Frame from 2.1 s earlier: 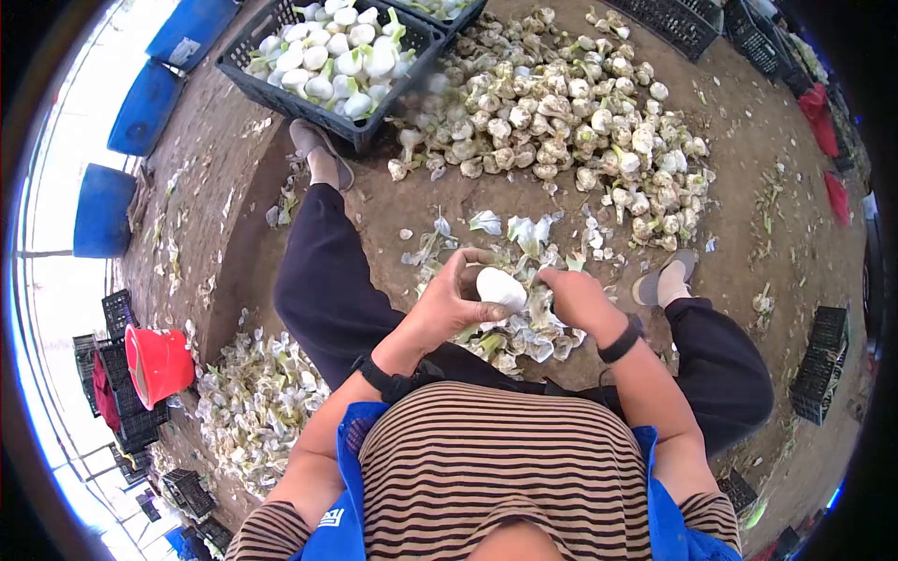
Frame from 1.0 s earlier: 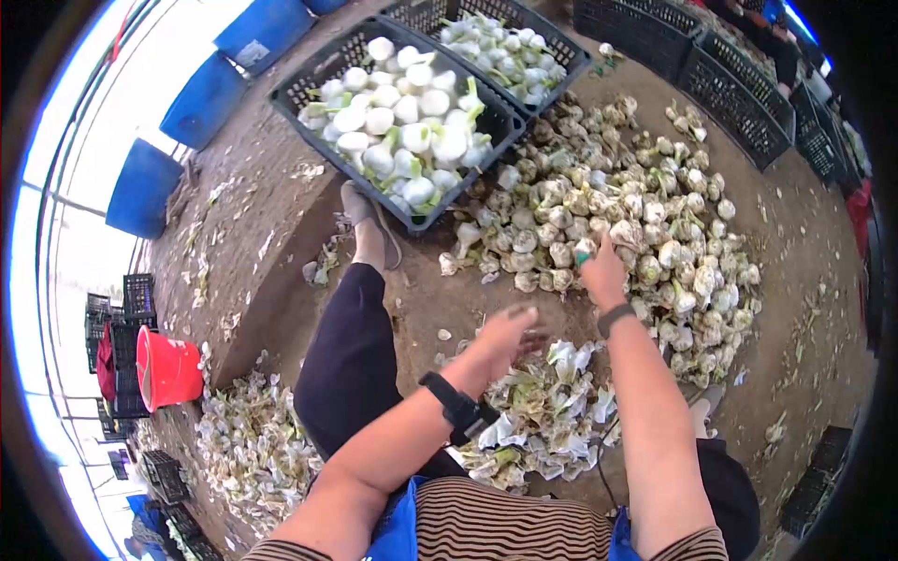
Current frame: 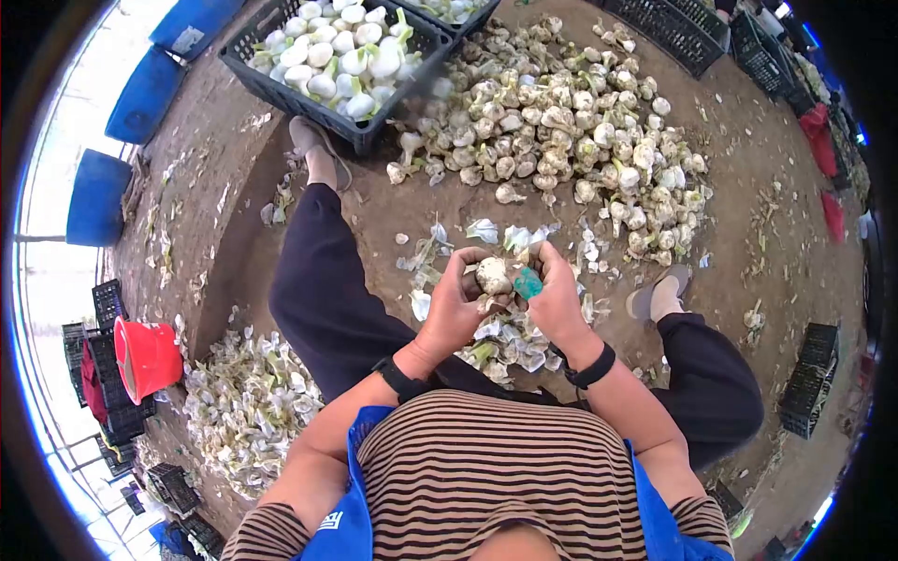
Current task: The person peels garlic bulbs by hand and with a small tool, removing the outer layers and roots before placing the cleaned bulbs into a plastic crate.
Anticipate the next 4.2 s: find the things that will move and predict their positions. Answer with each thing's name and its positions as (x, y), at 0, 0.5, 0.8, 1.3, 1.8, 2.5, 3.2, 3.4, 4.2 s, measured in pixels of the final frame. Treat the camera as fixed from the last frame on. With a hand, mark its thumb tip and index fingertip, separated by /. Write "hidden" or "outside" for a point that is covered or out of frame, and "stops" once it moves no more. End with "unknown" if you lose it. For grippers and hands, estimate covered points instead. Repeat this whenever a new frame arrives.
garlic bulb: (492, 275) (496, 270) (494, 273) (497, 272) (484, 269) (509, 309) (496, 295) (488, 280) (496, 295)
small peeling knife: (518, 280) (533, 274) (521, 280) (527, 285) (537, 294) (571, 250) (556, 269) (527, 294) (539, 293)
left hand: (509, 298)/(490, 258) (486, 275)/(491, 256) (501, 290)/(487, 256) (492, 265)/(502, 259) (479, 270)/(484, 256) (491, 305)/(512, 278) (487, 302)/(498, 275) (476, 277)/(485, 260) (506, 316)/(496, 277)
right hand: (513, 270)/(519, 258) (522, 266)/(522, 244) (511, 274)/(516, 261) (522, 279)/(521, 267) (528, 285)/(535, 269) (571, 251)/(566, 239) (557, 265)/(554, 240) (531, 298)/(525, 268) (546, 293)/(535, 278)

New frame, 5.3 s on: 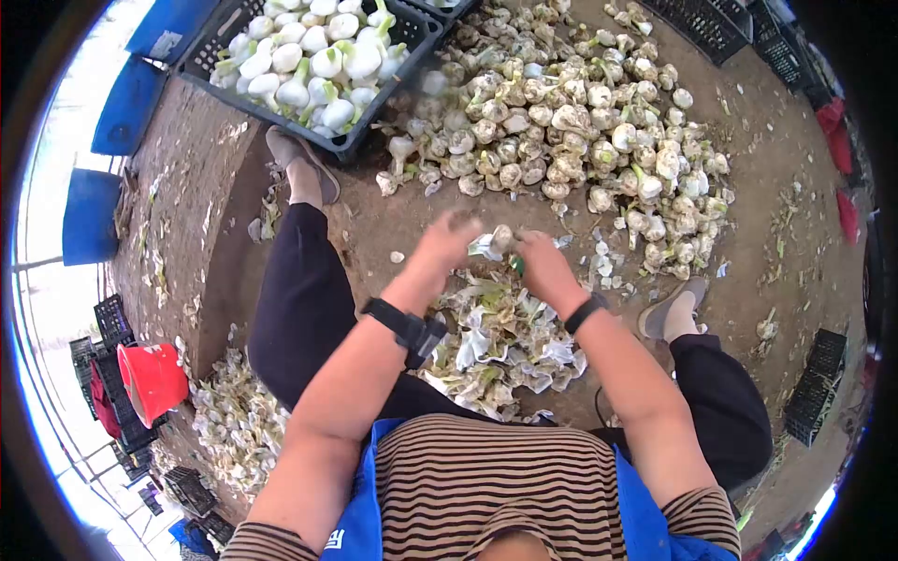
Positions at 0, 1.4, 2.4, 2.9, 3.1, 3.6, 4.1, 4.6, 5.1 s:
garlic bulb: (502, 238) (509, 358) (490, 354) (507, 369) (515, 386) (512, 356) outside hidden hidden
garlic bulb: hidden hidden hidden hidden hidden hidden hidden (571, 179) (512, 344)
small peeling knife: (515, 261) (544, 370) (520, 370) (532, 347) (552, 331) (532, 328) (540, 277) (570, 183) (538, 354)
left hand: (470, 218)/(466, 210) (484, 337)/(507, 329) (474, 356)/(489, 322) (492, 375)/(503, 340) (505, 399)/(508, 347) (500, 370)/(495, 314) (316, 10)/(338, 5) (477, 240)/(481, 232) (525, 377)/(511, 321)
right hand: (526, 265)/(519, 254) (527, 368)/(531, 352) (532, 368)/(521, 354) (549, 347)/(544, 330) (566, 337)/(564, 325) (534, 328)/(532, 313) (546, 278)/(541, 262) (570, 184)/(572, 175) (528, 346)/(536, 330)

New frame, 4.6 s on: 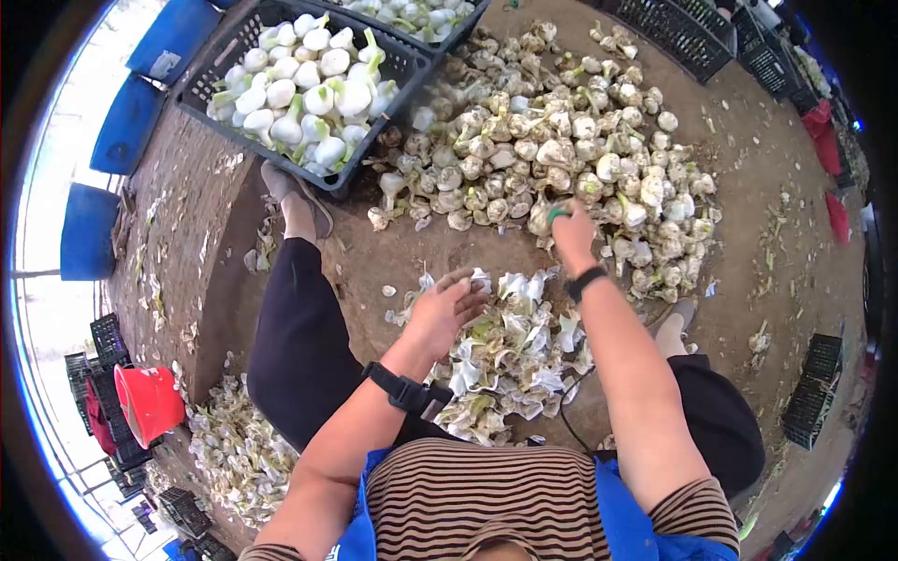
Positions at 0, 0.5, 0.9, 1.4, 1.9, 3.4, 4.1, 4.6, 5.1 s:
garlic bulb: (556, 213) (497, 379) (484, 395) (489, 383) (469, 401) (493, 401) (473, 393) (482, 406) (477, 317)
small peeling knife: (554, 217) (521, 387) (519, 408) (522, 400) (547, 383) (525, 383) (501, 405) (538, 381) (521, 370)
left hand: (464, 278)/(468, 269) (509, 410)/(496, 357) (469, 397)/(488, 370) (475, 376)/(492, 356) (448, 407)/(465, 362) (473, 403)/(485, 371) (472, 401)/(481, 378) (483, 431)/(482, 374) (464, 283)/(482, 290)
right hand: (554, 219)/(557, 210) (512, 380)/(519, 365) (511, 399)/(515, 380) (515, 394)/(512, 392) (548, 384)/(551, 357) (531, 381)/(523, 369) (516, 404)/(511, 394) (545, 380)/(531, 357) (531, 372)/(523, 358)

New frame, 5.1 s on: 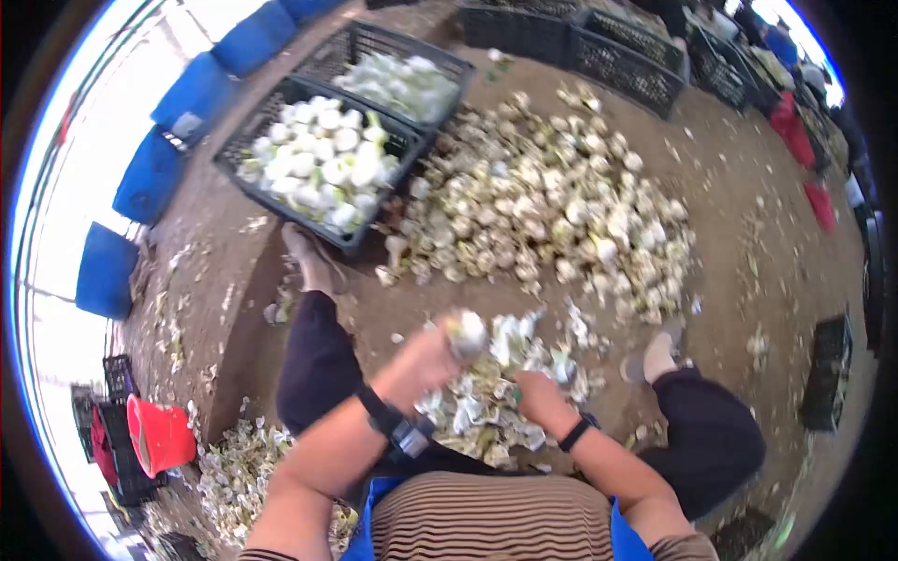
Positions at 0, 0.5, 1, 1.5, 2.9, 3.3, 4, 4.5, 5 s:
garlic bulb: hidden (604, 302) (497, 352) (476, 390) (467, 382) (467, 396) (496, 425) (481, 400) (474, 398)
small peeling knife: (514, 388) (587, 306) (519, 357) (496, 393) (490, 387) (490, 392) (539, 352) (501, 387) (498, 402)
left hand: (454, 306)/(469, 312) (447, 234)/(455, 231) (483, 356)/(475, 332) (483, 411)/(471, 373) (455, 375)/(470, 363) (466, 396)/(476, 381) (500, 446)/(486, 386) (491, 418)/(467, 369) (484, 416)/(459, 373)
right hand: (523, 390)/(514, 378) (590, 309)/(596, 303) (525, 350)/(519, 335) (487, 386)/(495, 368) (495, 387)/(491, 371) (504, 386)/(497, 375) (536, 353)/(534, 343) (501, 389)/(495, 376) (505, 398)/(503, 386)

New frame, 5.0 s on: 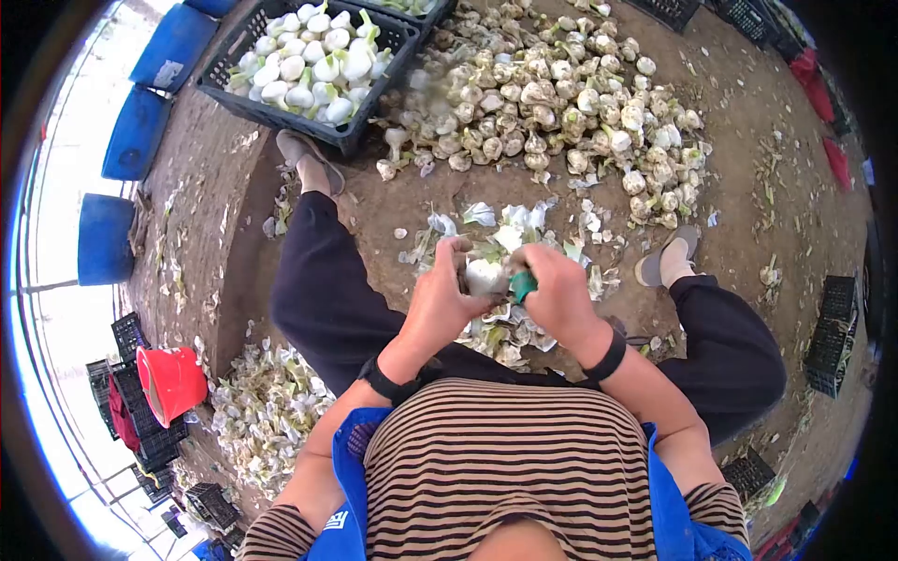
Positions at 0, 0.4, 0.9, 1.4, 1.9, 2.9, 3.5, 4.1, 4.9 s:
garlic bulb: (484, 276) (479, 285) (348, 91) hidden hidden hidden hidden hidden hidden
garlic bulb: hidden hidden hidden (570, 118) (496, 247) (511, 247) (472, 260) (469, 272) (482, 262)
small peeling knife: (512, 279) (500, 287) (532, 267) (565, 128) (527, 262) (548, 238) (530, 263) (491, 265) (496, 273)
left hand: (496, 298)/(467, 248) (487, 301)/(468, 250) (324, 91)/(345, 88) (464, 172)/(471, 168) (502, 267)/(486, 228) (476, 256)/(490, 242) (446, 234)/(486, 236) (447, 248)/(480, 246) (461, 284)/(468, 219)
right hand: (520, 276)/(517, 261) (514, 282)/(510, 272) (544, 266)/(531, 262) (569, 129)/(569, 114) (519, 244)/(515, 232) (540, 237)/(534, 219) (512, 263)/(508, 243) (489, 260)/(485, 225) (496, 267)/(494, 249)

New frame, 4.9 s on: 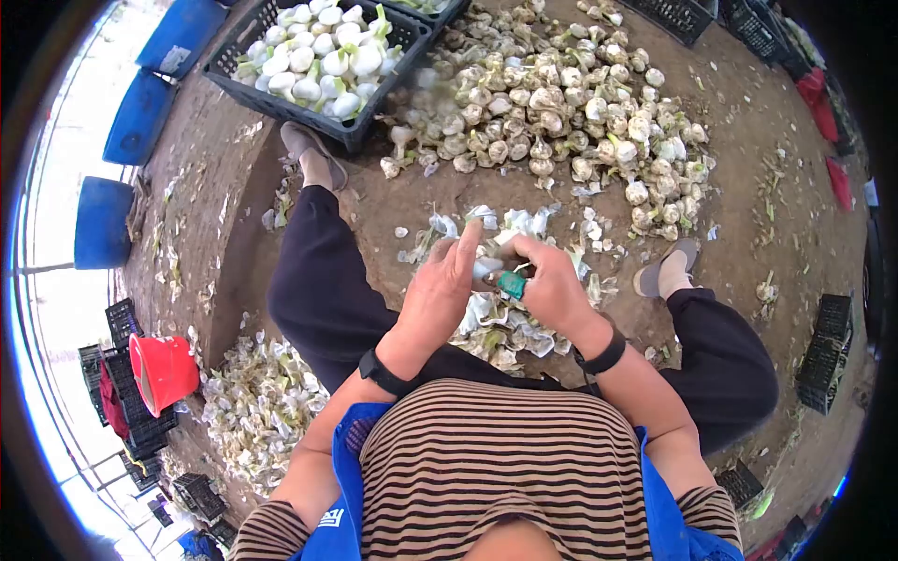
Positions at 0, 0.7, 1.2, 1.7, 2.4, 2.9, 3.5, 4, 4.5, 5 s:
garlic bulb: (485, 266) (429, 189) hidden hidden hidden hidden hidden hidden hidden hidden
garlic bulb: hidden hidden (503, 140) (494, 223) (484, 250) (485, 249) (475, 259) (489, 281) (480, 277) (491, 284)
small peeling knife: (500, 279) (525, 286) (492, 165) (509, 245) (513, 263) (513, 271) (519, 272) (515, 252) (496, 282) (538, 266)
left hand: (464, 288)/(474, 223) (433, 184)/(437, 178) (408, 107)/(415, 108) (477, 216)/(491, 214) (489, 262)/(478, 232) (478, 242)/(490, 235) (464, 249)/(481, 242) (484, 275)/(500, 266) (500, 300)/(471, 252) (493, 305)/(475, 251)
right hand: (500, 273)/(499, 255) (537, 287)/(530, 283) (502, 158)/(499, 134) (500, 235)/(508, 210) (507, 248)/(507, 245) (509, 267)/(507, 246) (526, 273)/(532, 266) (528, 248)/(524, 238) (511, 284)/(503, 268) (550, 266)/(543, 252)

